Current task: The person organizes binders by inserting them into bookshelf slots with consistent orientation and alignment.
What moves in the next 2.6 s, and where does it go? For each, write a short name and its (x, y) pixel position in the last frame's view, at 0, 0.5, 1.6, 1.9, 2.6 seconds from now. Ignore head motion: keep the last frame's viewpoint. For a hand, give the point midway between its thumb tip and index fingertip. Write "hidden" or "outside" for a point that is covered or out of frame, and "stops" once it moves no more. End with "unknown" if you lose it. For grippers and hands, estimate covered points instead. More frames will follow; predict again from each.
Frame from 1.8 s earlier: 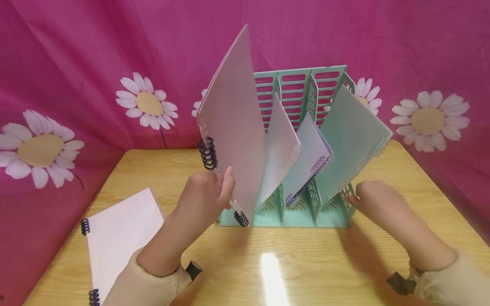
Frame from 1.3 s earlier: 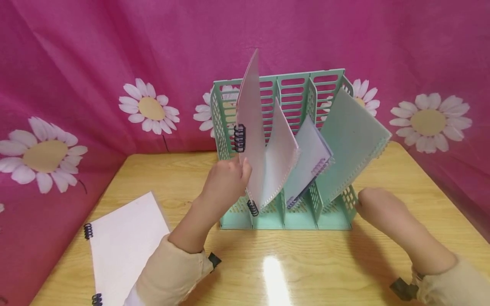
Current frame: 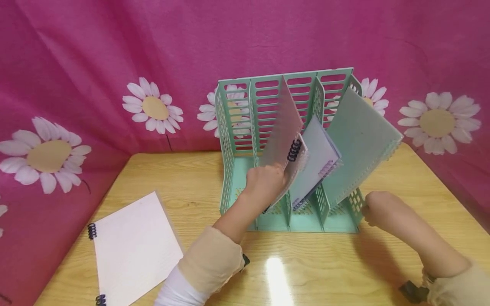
left hand: (282, 175) (279, 179) (254, 184) (239, 185) (180, 199)
right hand: (366, 210) (367, 212) (343, 204) (325, 208) (264, 209)

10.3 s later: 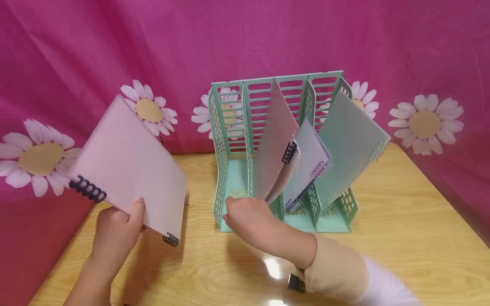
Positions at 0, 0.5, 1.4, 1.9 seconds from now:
pale pink binder with black rings: (134, 168) (131, 150) (205, 138) (229, 146)
left hand: (151, 206) (157, 187) (213, 172) (223, 177)
right hand: (236, 213) (294, 204) (348, 205) (355, 206)

